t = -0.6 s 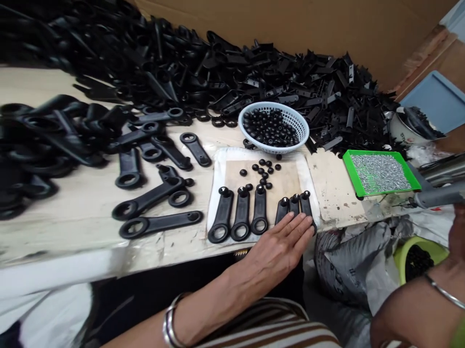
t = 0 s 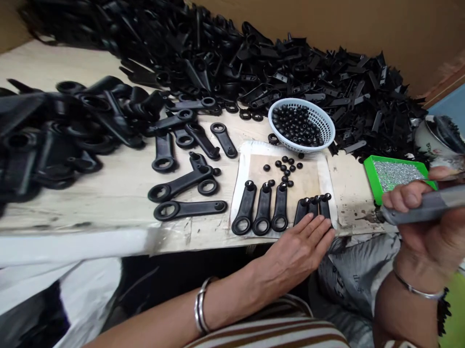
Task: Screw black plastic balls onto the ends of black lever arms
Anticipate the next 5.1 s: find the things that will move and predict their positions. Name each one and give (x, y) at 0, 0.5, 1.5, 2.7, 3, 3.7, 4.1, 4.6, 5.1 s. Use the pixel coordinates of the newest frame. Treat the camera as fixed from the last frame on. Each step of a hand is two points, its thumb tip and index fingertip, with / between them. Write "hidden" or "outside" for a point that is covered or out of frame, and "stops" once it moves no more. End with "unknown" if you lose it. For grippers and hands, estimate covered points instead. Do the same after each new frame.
grey electric screwdriver: (430, 206) (405, 184) (399, 185) (385, 199) (381, 204) (395, 201) (403, 193) (394, 195) (389, 183)
right hand: outside/(431, 178) (400, 158)/(404, 159) (385, 161)/(388, 173) (385, 185)/(386, 176) (361, 188)/(365, 194) (400, 178)/(393, 198) (416, 175)/(421, 170) (392, 174)/(381, 196) (361, 169)/(364, 185)

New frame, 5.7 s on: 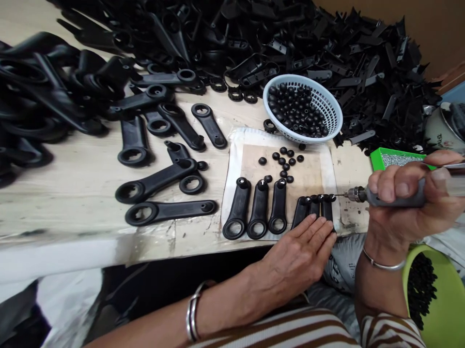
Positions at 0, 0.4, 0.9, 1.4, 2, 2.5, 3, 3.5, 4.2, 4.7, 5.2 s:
grey electric screwdriver: (417, 192) (414, 196) (417, 197) (411, 200) (399, 192) (423, 179) (417, 195) (415, 191) (412, 194) (403, 192) (390, 194)
right hand: (438, 172)/(439, 166) (418, 171)/(421, 170) (422, 179)/(434, 171) (412, 179)/(401, 208) (384, 173)/(403, 184) (382, 171)/(391, 170) (391, 175)/(410, 163) (386, 172)/(403, 166) (394, 174)/(395, 180) (378, 167)/(393, 169) (346, 175)/(354, 196)

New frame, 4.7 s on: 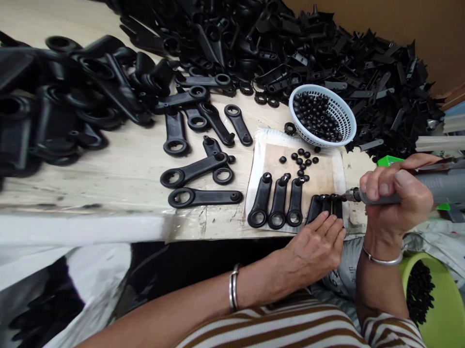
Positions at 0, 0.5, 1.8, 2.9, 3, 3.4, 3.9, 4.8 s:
grey electric screwdriver: (413, 190) (403, 190) (410, 194) (391, 186) (403, 183) (445, 210) (417, 209) (388, 195)
set of three black lever arms: (326, 207) (326, 207) (325, 206) (324, 205) (323, 205) (327, 205) (324, 220) (324, 220)
left hand: (337, 242)/(344, 232) (340, 242)/(344, 230) (341, 238)/(344, 231) (341, 238)/(343, 230) (339, 236)/(342, 229) (347, 246)/(339, 237) (292, 227)/(301, 216) (285, 232)/(296, 224)
right hand: (392, 169)/(404, 172) (367, 174)/(370, 192) (380, 179)/(403, 173) (346, 188)/(361, 177) (342, 183)/(359, 171) (443, 192)/outside (409, 185)/(430, 171) (372, 170)/(395, 160)

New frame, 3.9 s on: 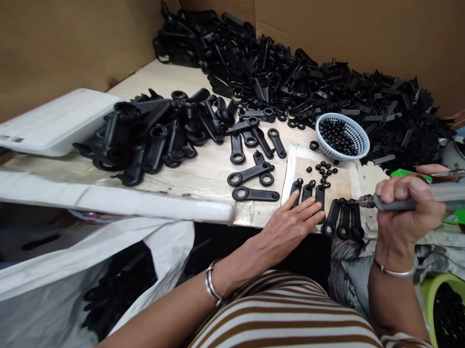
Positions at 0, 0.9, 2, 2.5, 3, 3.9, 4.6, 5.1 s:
grey electric screwdriver: (417, 199) (395, 189) (397, 202) (396, 204) (394, 203) (386, 193) (384, 194) (382, 189)
set of three black lever arms: (307, 196) (305, 196) (309, 199) (310, 199) (309, 207) stops
left hand: (315, 225)/(322, 217) (313, 225)/(320, 222) (309, 229)/(315, 225) (311, 227)/(317, 226) (309, 240)/(314, 238) (314, 240)/(323, 233) stops
right hand: (409, 182)/(424, 172) (381, 172)/(398, 165) (393, 184)/(406, 180) (390, 185)/(403, 182) (388, 184)/(402, 181) (373, 178)/(392, 174) (365, 177)/(384, 172) (356, 171)/(361, 195)

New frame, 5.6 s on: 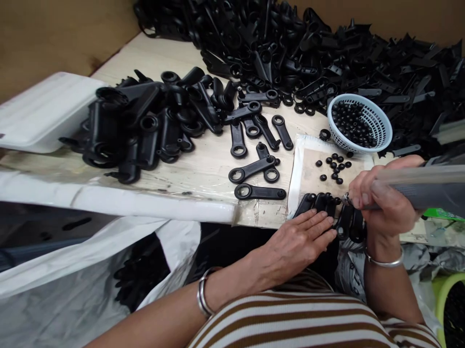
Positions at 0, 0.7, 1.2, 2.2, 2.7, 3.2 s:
grey electric screwdriver: (414, 191) (420, 187) (415, 188) (396, 179) (428, 195) (397, 200)
right hand: (372, 179)/(389, 178) (390, 170)/(412, 157) (383, 173)/(405, 159) (342, 174)/(356, 182) (408, 175)/(446, 149) (356, 185)/(385, 169)

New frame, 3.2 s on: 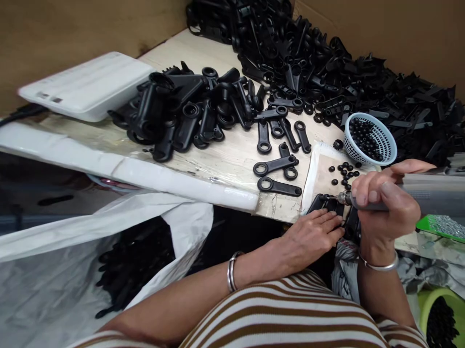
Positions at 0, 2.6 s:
grey electric screwdriver: (413, 197) (460, 260)
set of three black lever arms: (328, 206) (326, 220)
left hand: (335, 234)/(343, 229) (357, 219)/(367, 196)
right hand: (380, 185)/(404, 175) (451, 244)/outside

